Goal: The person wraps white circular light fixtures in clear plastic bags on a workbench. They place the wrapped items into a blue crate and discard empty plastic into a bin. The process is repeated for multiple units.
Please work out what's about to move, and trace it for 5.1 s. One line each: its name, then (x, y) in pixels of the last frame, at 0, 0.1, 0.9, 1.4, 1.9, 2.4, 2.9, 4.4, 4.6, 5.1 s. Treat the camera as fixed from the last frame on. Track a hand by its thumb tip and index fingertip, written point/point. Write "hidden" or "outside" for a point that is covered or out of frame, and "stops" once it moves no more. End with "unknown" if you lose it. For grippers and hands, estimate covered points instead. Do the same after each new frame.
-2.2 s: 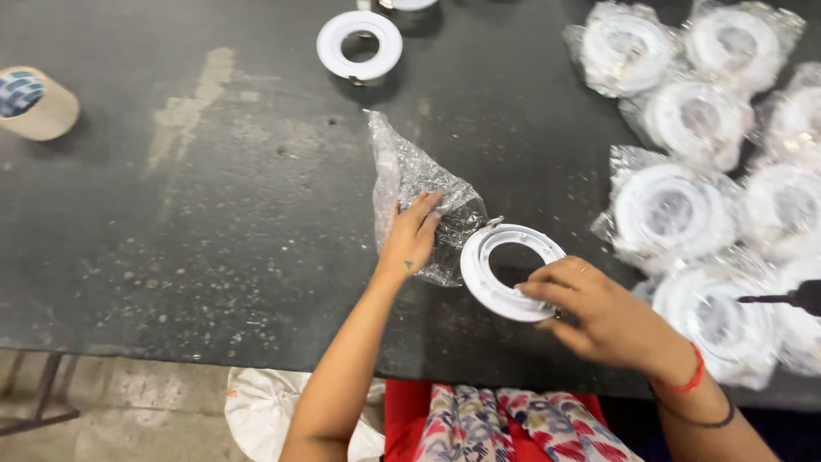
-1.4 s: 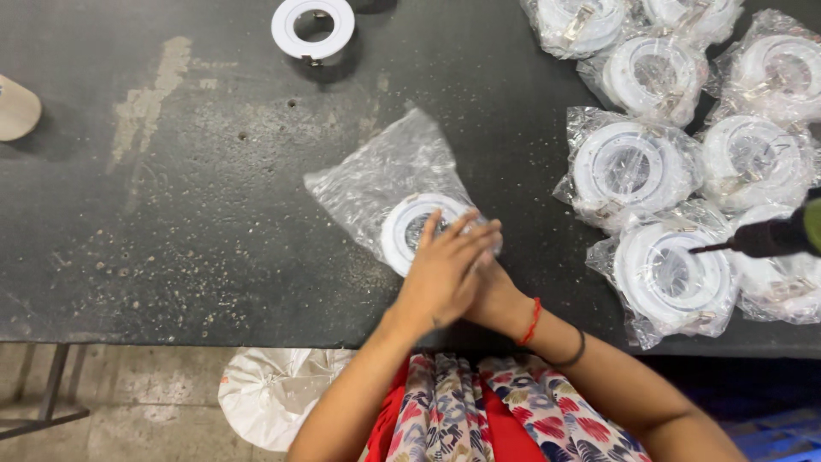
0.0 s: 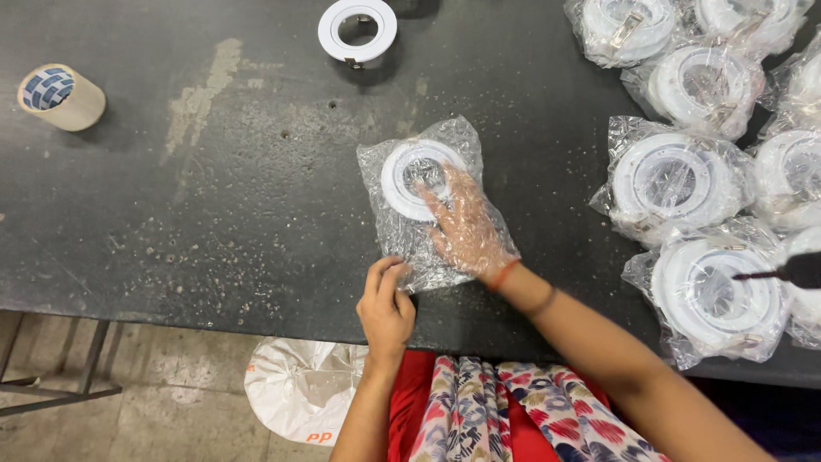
white ring light fixture (first): (423, 180) (425, 181) (445, 213) (511, 334) (510, 385) (512, 381) (488, 357) hidden hidden hidden
clear plastic bag (first): (431, 205) (432, 204) (461, 234) (528, 312) (507, 387) (509, 381) (488, 355) hidden hidden hidden
left hand: (395, 286)/(407, 267) (397, 290)/(414, 267) (472, 253)/(491, 204) (505, 354)/(498, 302) (488, 376)/(511, 351) (485, 363)/(508, 348) (464, 363)/(469, 319) (334, 373)/(321, 375) (344, 374)/(343, 377) (358, 330)/(361, 327)
right hand: (432, 230)/(419, 186) (441, 272)/(444, 223) (482, 258)/(478, 238) (528, 314)/(507, 295) (526, 397)/(533, 371) (534, 370)/(513, 356) (505, 383)/(490, 342) (508, 207)/(509, 206) (507, 210)/(506, 208) (434, 314)/(419, 282)

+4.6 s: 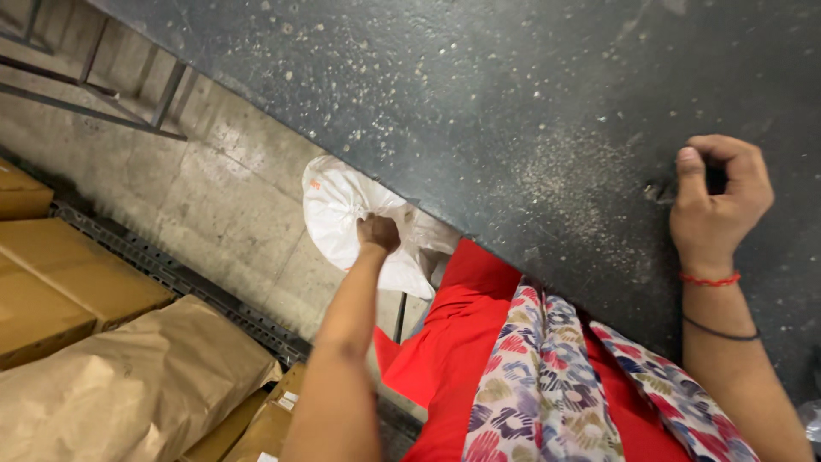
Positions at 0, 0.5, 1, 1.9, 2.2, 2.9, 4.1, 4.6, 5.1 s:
clear plastic bag (second): hidden (498, 224) (626, 208) (611, 121) (592, 101) (621, 122) (562, 42) (543, 36) (518, 15)
left hand: (391, 228)/(389, 229) (465, 219)/(469, 216) (538, 169)/(540, 168) (525, 145)/(493, 162) (501, 162)/(509, 133) (556, 231)/(574, 211) (601, 150)/(612, 100) (573, 109)/(607, 81) (584, 76)/(603, 40)
right hand: (693, 159)/(695, 156) (553, 242)/(555, 199) (796, 174)/(788, 171) (571, 193)/(610, 159) (667, 152)/(681, 144) (603, 70)/(629, 21) (620, 178)/(644, 133) outside outside

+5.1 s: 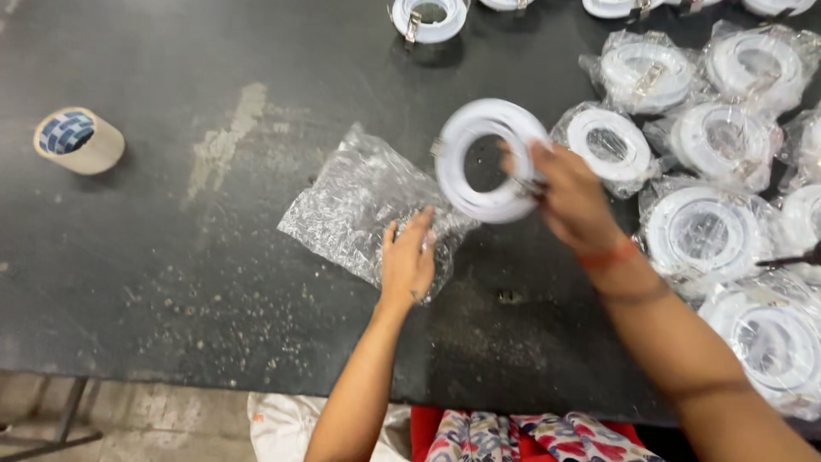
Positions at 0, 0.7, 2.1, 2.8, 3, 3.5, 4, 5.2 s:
white ring light fixture (second): (493, 160) (512, 253) (481, 217) (492, 262) (492, 262) (492, 262) (542, 377) (557, 432)
clear plastic bag (second): (369, 216) (478, 226) (480, 232) (495, 292) (492, 291) (501, 284) (565, 354) (558, 432)
left hand: (431, 235)/(429, 210) (524, 288)/(537, 259) (434, 292)/(430, 284) (441, 373)/(458, 357) (439, 410)/(446, 395) (530, 332)/(561, 306) (582, 447)/(555, 353) (546, 446)/(554, 405)
right hand: (541, 151)/(511, 155) (530, 282)/(511, 267) (465, 262)/(470, 234) (521, 428)/(524, 399) (594, 405)/(595, 391) (518, 338)/(516, 315) (585, 362)/(579, 356) (574, 411)/(544, 391)

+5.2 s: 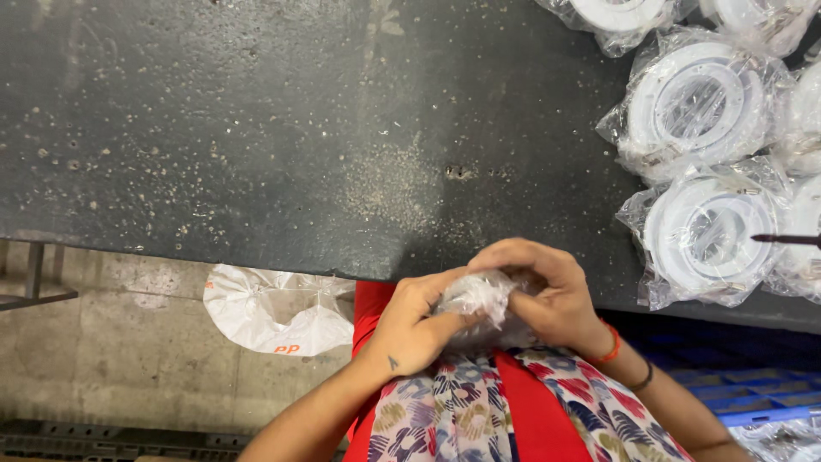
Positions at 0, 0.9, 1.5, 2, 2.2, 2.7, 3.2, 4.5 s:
white ring light fixture (second): (485, 308) (464, 280) outside outside stops
clear plastic bag (second): (485, 308) (464, 280) outside outside stops
left hand: (472, 320)/(489, 284) (456, 290)/(478, 251) (559, 17)/outside (370, 132)/(363, 83) (242, 260)/(228, 251) (317, 291)/(319, 296) (314, 284)/(315, 288) (324, 220)/(301, 206)
right hand: (507, 290)/(479, 270) (497, 286)/(492, 283) (544, 220)/(553, 215) (534, 223)/(541, 219) (516, 197)/(522, 192) (471, 161)/(475, 161) (456, 172)/(460, 162) (414, 258)/(399, 193)

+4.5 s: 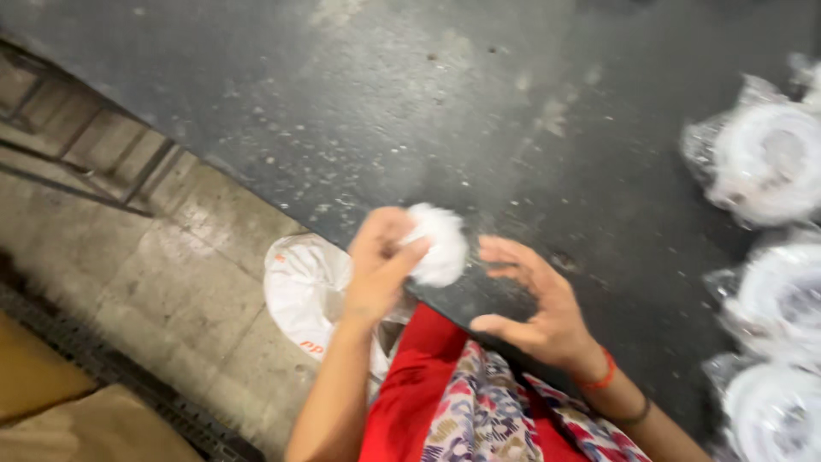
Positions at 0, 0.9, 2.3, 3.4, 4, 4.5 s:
clear plastic bag (third): (434, 244) (547, 263) (555, 215) (517, 238) (537, 289) (504, 321)
left hand: (427, 250)/(414, 230) (504, 229)/(485, 235) (491, 251)/(481, 254) (490, 201)/(474, 171) (505, 210)/(502, 172) (487, 252)/(522, 232)
right hand: (490, 318)/(502, 256) (610, 262)/(618, 249) (577, 265)/(590, 255) (463, 225)/(486, 171) (531, 386)/(543, 350) (486, 322)/(488, 286)

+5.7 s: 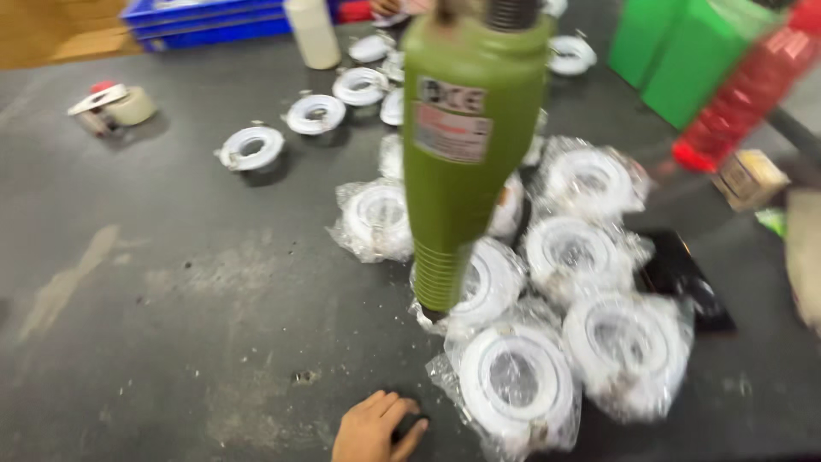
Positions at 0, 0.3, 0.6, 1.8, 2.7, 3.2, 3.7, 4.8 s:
plastic-wrapped white fixture (first): (625, 349) (625, 349) (625, 349) outside outside outside outside hidden
plastic-wrapped white fixture (second): (513, 382) (513, 382) (513, 382) (502, 373) (473, 381) outside outside hidden
left hand: (423, 421)/(411, 412) (425, 422)/(410, 410) (417, 403)/(410, 396) (430, 363)/(431, 339) (418, 362)/(419, 335) outside/(618, 456) outside/(671, 455) (436, 329)/(409, 308)
right hand: (581, 390)/(581, 392) (588, 360)/(588, 364) (603, 390)/(600, 395) outside outside outside outside outside

